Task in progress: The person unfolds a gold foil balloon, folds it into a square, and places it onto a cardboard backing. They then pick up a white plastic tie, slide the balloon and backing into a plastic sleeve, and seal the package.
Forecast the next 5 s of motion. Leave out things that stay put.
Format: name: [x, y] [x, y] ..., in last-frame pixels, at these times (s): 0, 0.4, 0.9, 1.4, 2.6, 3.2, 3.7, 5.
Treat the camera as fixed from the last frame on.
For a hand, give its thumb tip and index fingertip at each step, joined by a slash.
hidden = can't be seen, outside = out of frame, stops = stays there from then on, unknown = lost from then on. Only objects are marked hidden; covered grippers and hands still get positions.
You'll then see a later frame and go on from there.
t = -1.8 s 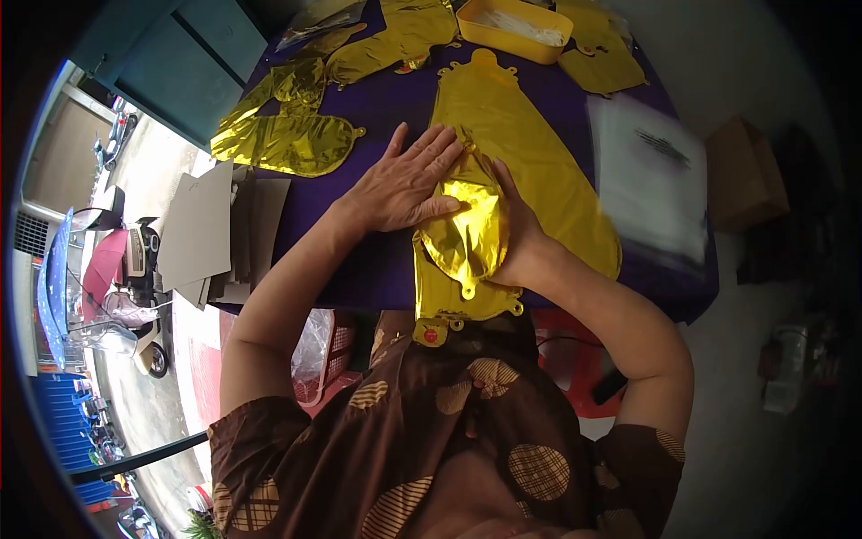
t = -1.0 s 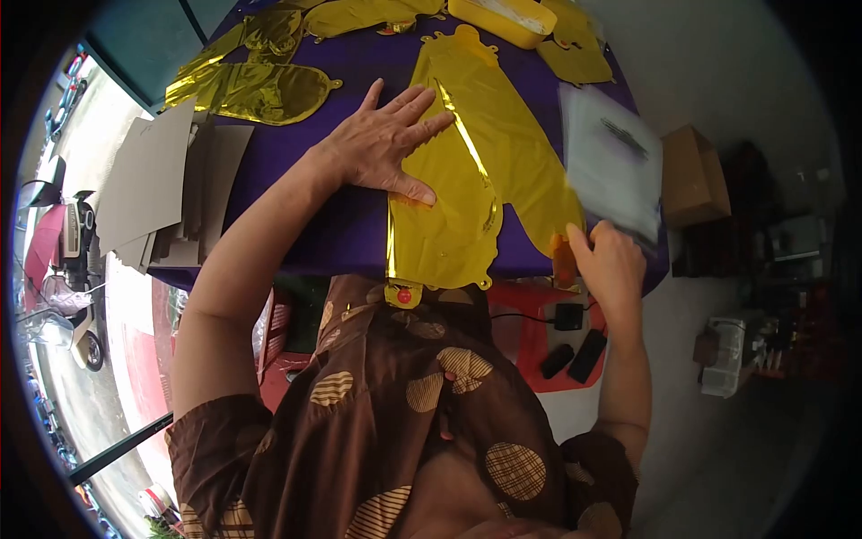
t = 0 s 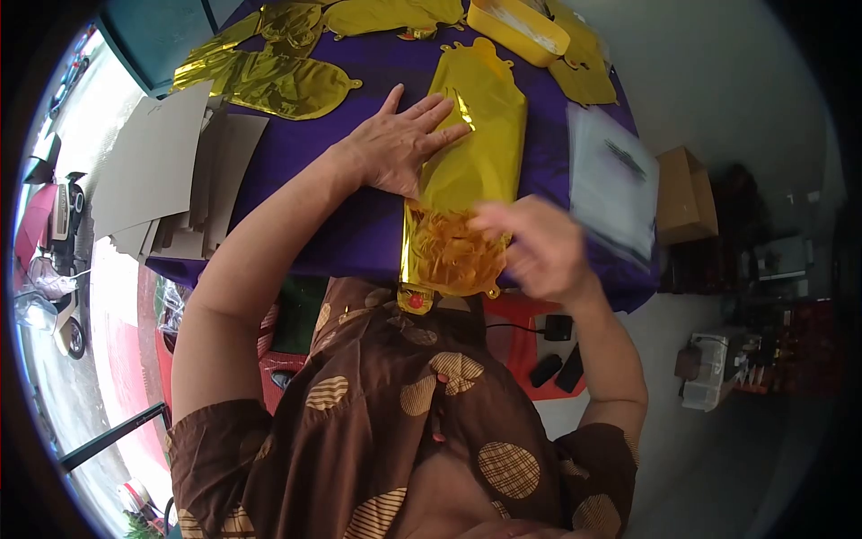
left hand: [420, 211]/[463, 123] [418, 212]/[468, 125] [420, 199]/[464, 122] [424, 187]/[460, 107] [425, 204]/[458, 108] [426, 211]/[458, 110] [416, 201]/[459, 111] [405, 149]/[442, 141]
right hand: [503, 230]/[494, 199] [514, 166]/[527, 129] [518, 156]/[523, 118] [504, 174]/[508, 129] unknown

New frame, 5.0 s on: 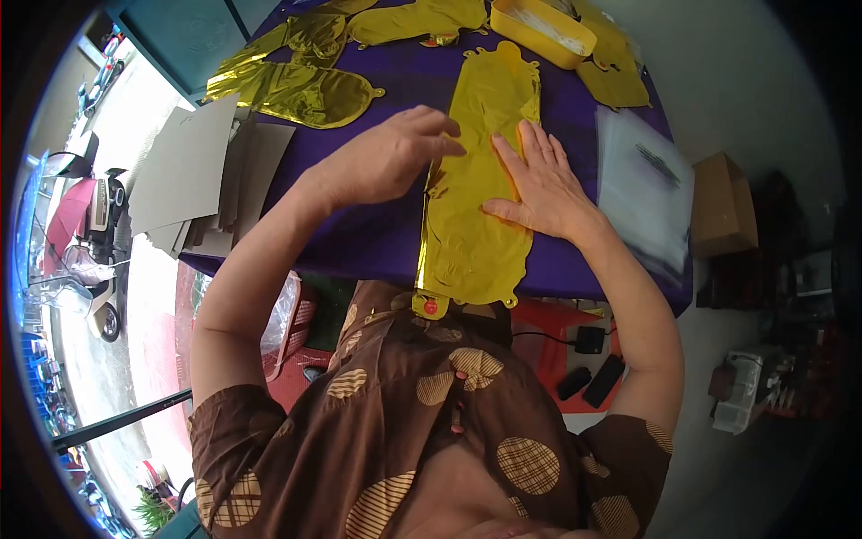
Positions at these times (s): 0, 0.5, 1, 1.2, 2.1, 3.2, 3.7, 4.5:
gold foil balloon: [482, 175] [483, 180] [485, 176] [488, 172] [475, 179] [464, 156] [461, 142] [463, 137]
left hand: [421, 156]/[457, 148] [408, 186]/[448, 177] [401, 184]/[447, 178] [402, 184]/[448, 177] [411, 217]/[429, 198] [412, 211]/[410, 168] [428, 186]/[426, 133] [483, 220]/[484, 152]
right hand: [484, 211]/[502, 135] [497, 213]/[516, 131] [456, 288]/[451, 245] [464, 271]/[454, 238] [558, 224]/[561, 199] [513, 226]/[521, 199] [509, 211]/[541, 153] [489, 257]/[508, 200]

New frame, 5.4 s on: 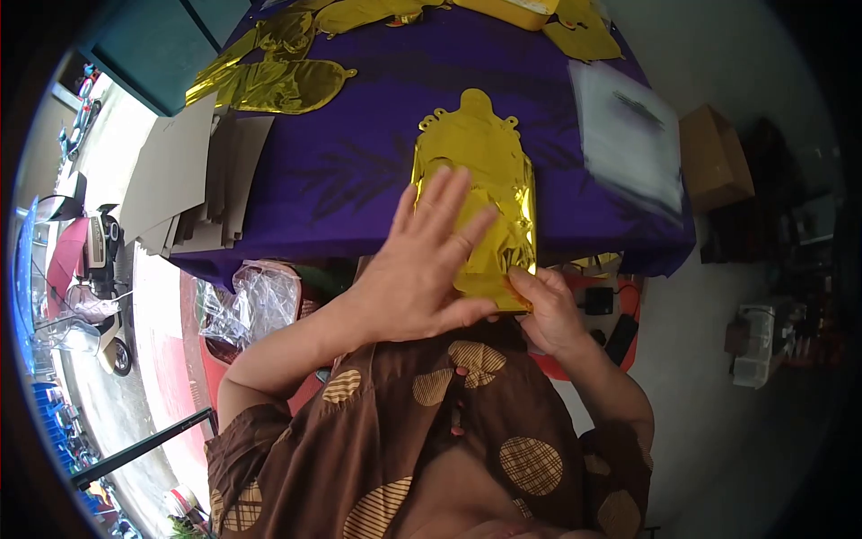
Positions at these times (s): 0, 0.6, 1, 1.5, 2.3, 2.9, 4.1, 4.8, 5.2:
gold foil balloon: [478, 205] [450, 259] [444, 267] [440, 268] [442, 268] [439, 267] [442, 277] [445, 322] [435, 312]
left hand: [481, 294]/[476, 210] [407, 263]/[421, 260] [398, 274]/[418, 265] [393, 278]/[413, 267] [395, 281]/[418, 269] [396, 281]/[414, 270] [383, 272]/[399, 266] [390, 269]/[403, 277] [384, 256]/[393, 264]
right hand: [519, 267]/[492, 274] [495, 318]/[478, 340] [512, 270]/[489, 282] [499, 270]/[488, 282] [490, 266]/[475, 272] [492, 265]/[477, 283] [484, 286]/[478, 298] [504, 273]/[477, 274] [489, 255]/[471, 268]

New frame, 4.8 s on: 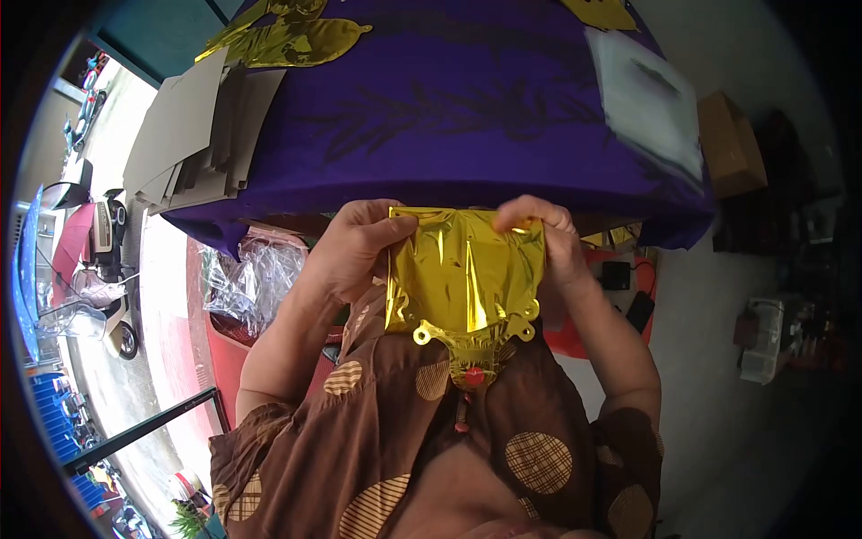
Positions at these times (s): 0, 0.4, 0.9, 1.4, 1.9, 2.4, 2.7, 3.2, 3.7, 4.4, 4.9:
gold foil balloon: [465, 272] [454, 260] [459, 194] [433, 111] [460, 126] [459, 131] [448, 133] [499, 85] [593, 107] [613, 123] [607, 132]
cardboard backing card: [176, 121] [176, 121] [176, 121] [176, 121] [176, 121] [176, 121] [176, 121] [176, 121] [171, 113] [452, 91] [452, 102]
left hand: [405, 212]/[419, 224] [400, 198]/[409, 208] [409, 181]/[435, 173] [401, 119]/[419, 111] [437, 138]/[451, 128] [434, 137]/[452, 133] [431, 134]/[449, 133] [299, 112]/[295, 88] [172, 158]/[172, 133] [476, 146]/[475, 118] outside
right hand: [528, 221]/[500, 221] [512, 199]/[493, 216] [526, 135]/[507, 151] [534, 182]/[522, 147] [496, 147]/[501, 134] [488, 163]/[478, 141] [476, 195]/[476, 147] [563, 130]/[555, 95] [628, 122]/[616, 120] [642, 137]/[630, 128] [637, 140]/[621, 135]

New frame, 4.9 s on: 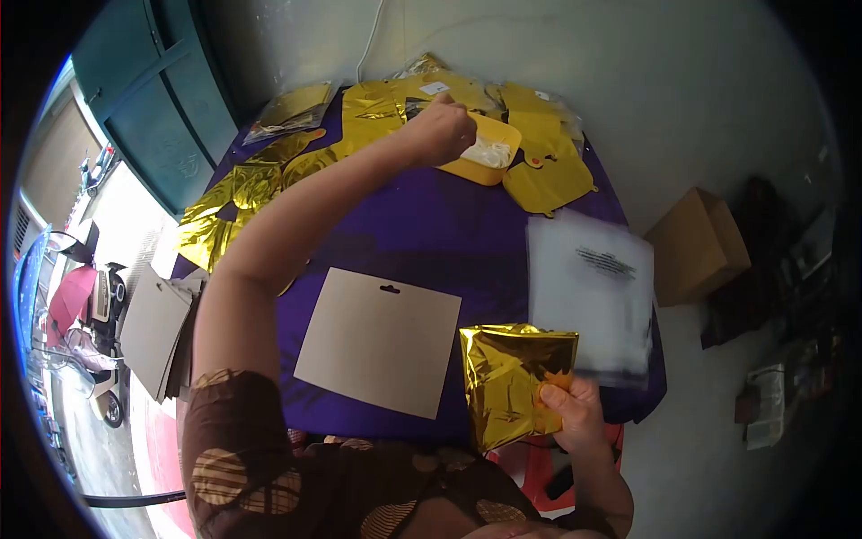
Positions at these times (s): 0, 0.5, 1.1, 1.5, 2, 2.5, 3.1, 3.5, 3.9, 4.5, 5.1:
gold foil balloon: [517, 383] [517, 383] [532, 382] [474, 369] [407, 317] [435, 313] [372, 355] [373, 354] [376, 358] [378, 363] [382, 364]
small white coiled tie: hidden hidden [376, 301] [371, 370] [369, 373] [381, 353] hidden hidden hidden hidden hidden
left hand: [466, 143]/[467, 145] [483, 133]/[480, 135] [373, 282]/[371, 288] [317, 355]/[327, 344] [329, 408]/[337, 394] [355, 391]/[362, 363] [291, 416]/[293, 418] [392, 399]/[377, 306] [393, 404]/[381, 308] [398, 409]/[401, 322] [400, 407]/[400, 323]
right hand: [547, 389]/[534, 381] [548, 388]/[533, 383] [560, 388]/[545, 372] [507, 369]/[492, 343] [429, 304]/[418, 289] [464, 303]/[450, 288] [379, 338]/[371, 334] [379, 335]/[372, 329] [384, 310]/[376, 295] [436, 381]/[440, 331] [400, 415]/[413, 340]

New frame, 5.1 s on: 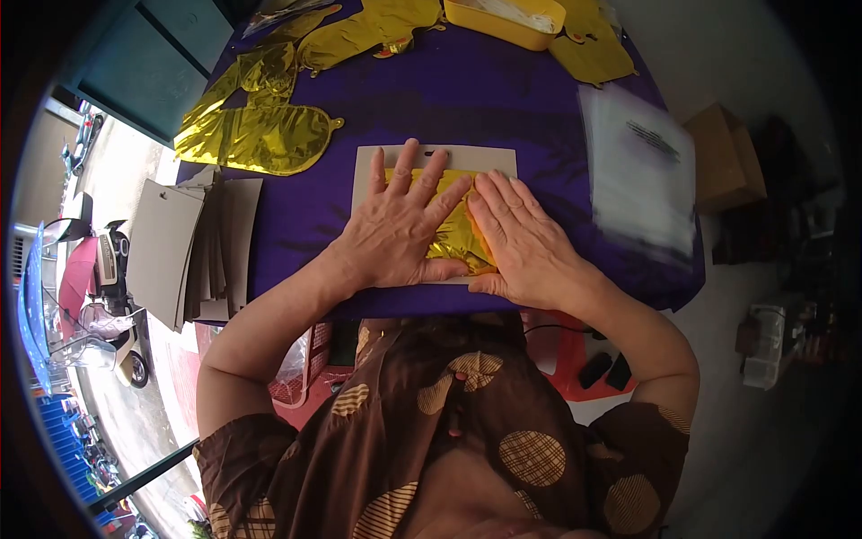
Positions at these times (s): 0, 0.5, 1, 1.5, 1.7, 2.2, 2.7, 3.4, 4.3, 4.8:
gold foil balloon: [444, 224] [454, 232] [506, 327] [562, 324] [623, 319] [666, 306] [677, 294] [695, 282] [586, 286] [584, 287]
cardboard backing card: [436, 216] [446, 226] [504, 324] [570, 324] [629, 314] [668, 297] [680, 288] [699, 275] [587, 285] [581, 285]
clear plastic sleeve: [640, 164] [640, 164] [640, 164] [640, 164] [640, 164] [639, 168] [639, 170] [665, 177] [417, 240] [413, 234]
left hand: [468, 273]/[463, 176] [469, 277]/[468, 187] [522, 348]/[524, 280] [596, 284]/[572, 216] [624, 173]/[623, 145] [639, 181]/[636, 155] [640, 184]/[632, 162] [675, 139]/[678, 131] [437, 285]/[430, 255] [436, 278]/[428, 260]
right hand: [467, 283]/[478, 195] [509, 357]/[494, 369] [537, 349]/[509, 332] [574, 362]/[574, 333] [642, 352]/[642, 319] [690, 332]/[682, 303] [697, 323]/[692, 293] [707, 318]/[703, 283] [618, 319]/[612, 283] [619, 317]/[609, 281]

